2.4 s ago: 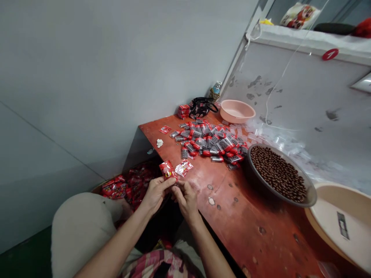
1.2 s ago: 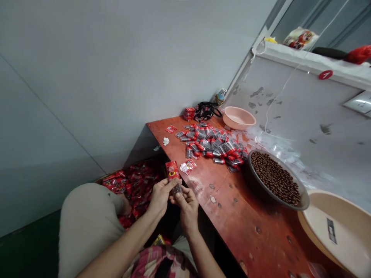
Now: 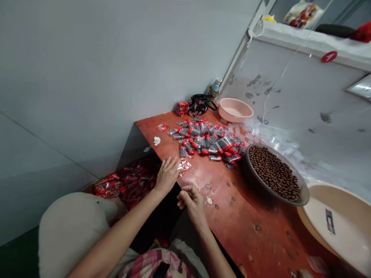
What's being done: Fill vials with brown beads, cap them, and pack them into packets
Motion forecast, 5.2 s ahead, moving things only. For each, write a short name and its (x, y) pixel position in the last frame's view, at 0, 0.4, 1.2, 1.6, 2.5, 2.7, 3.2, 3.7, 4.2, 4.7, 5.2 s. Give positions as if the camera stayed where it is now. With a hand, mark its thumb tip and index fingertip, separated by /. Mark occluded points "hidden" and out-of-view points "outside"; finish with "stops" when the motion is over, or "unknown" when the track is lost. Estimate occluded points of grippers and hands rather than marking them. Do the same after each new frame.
red printed packet: (184, 165) (185, 166) (166, 182) (157, 178) (167, 171) (170, 172) (172, 172) (172, 177) hidden hidden hidden
red-capped bead vial: (183, 151) (183, 151) (183, 151) (179, 147) (174, 184) (176, 184) (177, 185) (176, 185) hidden hidden hidden
left hand: (182, 171)/(182, 163) (183, 169)/(185, 165) (167, 181)/(166, 186) (156, 177)/(156, 180) (169, 175)/(170, 176) (173, 179)/(174, 180) (177, 182)/(178, 184) (176, 185)/(177, 186) (167, 181)/(166, 175) (186, 179)/(188, 175) (180, 181)/(179, 173)
right hand: (183, 191)/(183, 191) (192, 178)/(192, 175) (183, 158)/(187, 156) (180, 150)/(183, 151) (174, 190)/(177, 189) (175, 191)/(178, 188) (178, 189)/(180, 188) (179, 191)/(182, 188) (186, 187)/(186, 188) (195, 177)/(195, 175) (185, 172)/(188, 164)

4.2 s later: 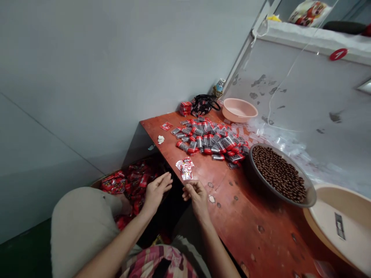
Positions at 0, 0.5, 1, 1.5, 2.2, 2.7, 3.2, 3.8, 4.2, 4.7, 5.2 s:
red printed packet: (187, 170) (190, 172) (187, 172) (175, 172) (172, 168) (178, 168) (180, 168) (179, 169) (173, 174) hidden hidden
left hand: (170, 178)/(170, 173) (188, 177)/(191, 173) (182, 178)/(182, 171) (175, 174)/(175, 177) (176, 172)/(176, 174) (183, 177)/(184, 178) (184, 178)/(185, 182) (181, 178)/(183, 182) (177, 183)/(179, 185) (184, 170)/(183, 162) (185, 167)/(188, 163)
right hand: (188, 184)/(188, 186) (198, 175)/(197, 174) (188, 170)/(191, 162) (194, 149)/(189, 145) (184, 185)/(181, 185) (185, 187)/(182, 185) (185, 185)/(182, 188) (186, 185)/(183, 183) (180, 185)/(185, 183) (188, 183)/(188, 185) (193, 166)/(196, 161)

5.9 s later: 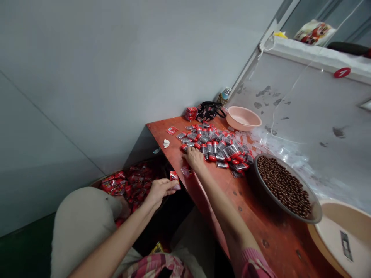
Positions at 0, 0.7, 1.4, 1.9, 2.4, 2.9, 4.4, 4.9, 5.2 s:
red printed packet: (174, 180) (172, 172) (180, 171) (183, 170) (182, 170) (179, 173) hidden hidden hidden
red-capped bead vial: (185, 149) (183, 185) (185, 186) (186, 188) (186, 186) (185, 186) hidden hidden hidden
red printed packet: hidden hidden hidden hidden (194, 170) (194, 170) (193, 169) (195, 172) (190, 180)
left hand: (177, 181)/(176, 185) (174, 176)/(175, 176) (184, 179)/(183, 181) (187, 179)/(187, 185) (184, 179)/(186, 184) (183, 180)/(183, 184) (191, 174)/(193, 168) (191, 177)/(192, 168) (186, 180)/(185, 183)
right hand: (185, 153)/(187, 150) (185, 191)/(181, 191) (187, 191)/(183, 187) (190, 188)/(184, 191) (188, 189)/(183, 189) (187, 191)/(183, 188) (193, 189)/(191, 192) (198, 171)/(201, 165) (190, 173)/(194, 166)

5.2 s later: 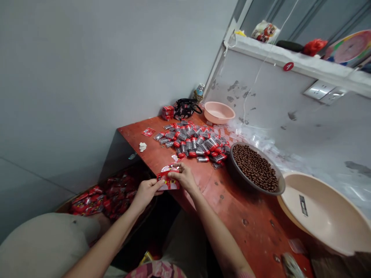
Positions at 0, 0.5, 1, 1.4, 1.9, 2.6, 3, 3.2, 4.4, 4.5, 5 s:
red printed packet: (169, 181) (157, 182) (150, 176) (155, 179) (155, 179) (164, 175) (164, 175) (166, 176) hidden hidden hidden
red-capped bead vial: hidden hidden (165, 184) (169, 188) (168, 187) (171, 189) (170, 189) (172, 188) (169, 188) (165, 190) hidden
left hand: (165, 182)/(165, 185) (159, 184)/(158, 186) (153, 176)/(152, 176) (157, 176)/(156, 177) (161, 176)/(161, 179) (168, 182)/(169, 187) (169, 183)/(171, 185) (170, 184)/(171, 186) (168, 190)/(170, 193) (165, 191)/(168, 194) (174, 186)/(174, 176)
right hand: (169, 174)/(173, 166) (179, 147)/(183, 148) (172, 188)/(168, 188) (175, 194)/(172, 191) (173, 195)/(170, 191) (175, 193)/(170, 193) (174, 195)/(169, 195) (175, 193)/(173, 191) (174, 193)/(174, 191) (169, 191)/(171, 191) (184, 189)/(182, 193)

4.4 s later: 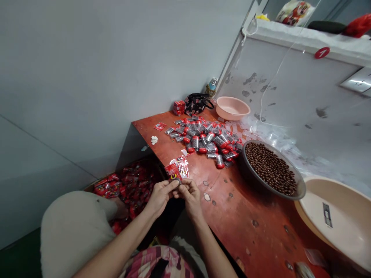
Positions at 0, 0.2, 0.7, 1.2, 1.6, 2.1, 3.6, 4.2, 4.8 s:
red printed packet: hidden (182, 167) (182, 169) (186, 168) (187, 174) (183, 175) (188, 171) (190, 172) (173, 174)
red-capped bead vial: (220, 161) (220, 161) (220, 161) (220, 161) (220, 161) (219, 161) (190, 186) (191, 185) (178, 182)
left hand: (177, 182)/(178, 185) (174, 183)/(176, 186) (182, 179)/(182, 170) (186, 177)/(189, 172) (187, 178)/(188, 181) (183, 174)/(183, 176) (190, 177)/(190, 181) (193, 180)/(193, 186) (175, 182)/(177, 181)
right hand: (182, 185)/(182, 183) (177, 183)/(180, 184) (192, 183)/(190, 187) (192, 171)/(194, 166) (196, 169)/(195, 164) (223, 164)/(220, 164) (191, 189)/(191, 191) (195, 183)/(194, 185) unknown

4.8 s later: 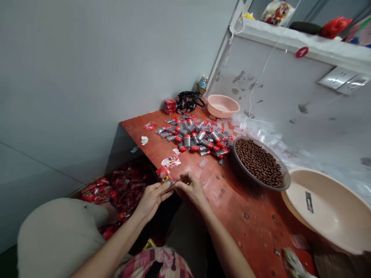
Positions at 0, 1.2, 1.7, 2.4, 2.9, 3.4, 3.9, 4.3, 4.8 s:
red printed packet: (173, 161) (175, 163) (174, 180) (171, 180) (161, 181) (163, 176) (171, 177) (172, 176) (176, 176)
red-capped bead vial: hidden hidden hidden (202, 158) (192, 158) (180, 188) stops
left hand: (166, 182)/(169, 182) (172, 169)/(174, 162) (174, 179)/(173, 184) (171, 179)/(171, 180) (162, 178)/(162, 177) (163, 174)/(162, 174) (174, 177)/(173, 178) (181, 182)/(181, 184) (181, 181)/(183, 181)

